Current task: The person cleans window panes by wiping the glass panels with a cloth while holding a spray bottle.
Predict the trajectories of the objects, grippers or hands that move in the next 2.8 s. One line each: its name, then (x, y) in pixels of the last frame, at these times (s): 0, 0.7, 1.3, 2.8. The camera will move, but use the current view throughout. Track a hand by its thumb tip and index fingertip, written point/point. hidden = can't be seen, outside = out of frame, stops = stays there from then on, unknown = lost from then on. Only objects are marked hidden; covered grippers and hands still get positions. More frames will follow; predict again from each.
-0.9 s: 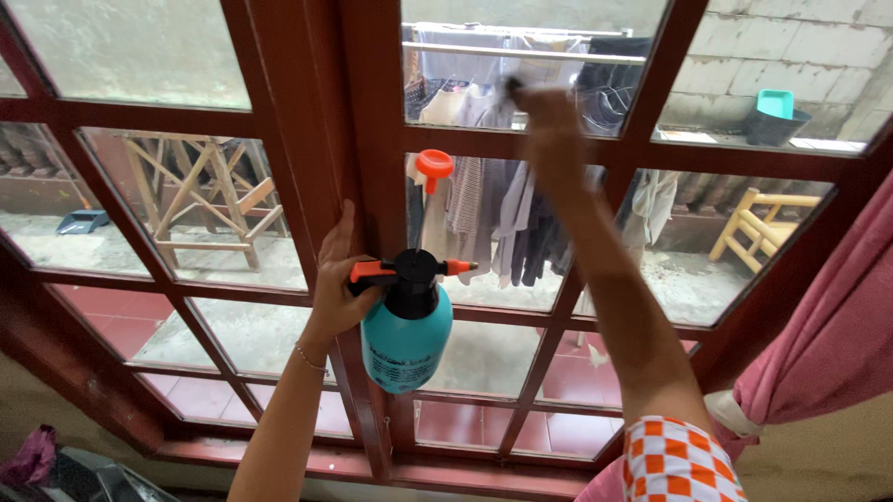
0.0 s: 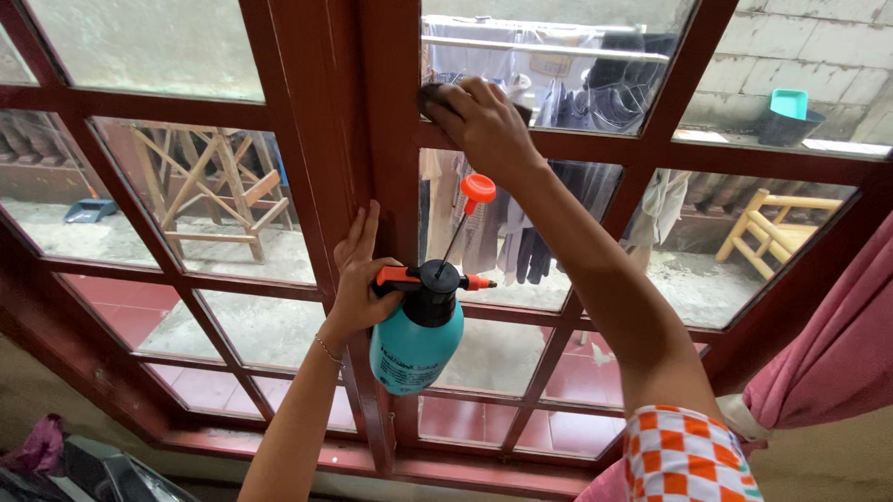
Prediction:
teal pump spray bottle: (417, 332) (418, 329) (415, 332) (427, 364)
small dark wiping cloth: (438, 100) (493, 49) (516, 73) (428, 176)
left hand: (403, 290)/(408, 274) (396, 291)/(403, 274) (397, 295)/(404, 281) (400, 323)/(405, 312)
right hand: (448, 126)/(434, 107) (513, 91)/(492, 61) (531, 110)/(514, 70) (434, 196)/(421, 174)

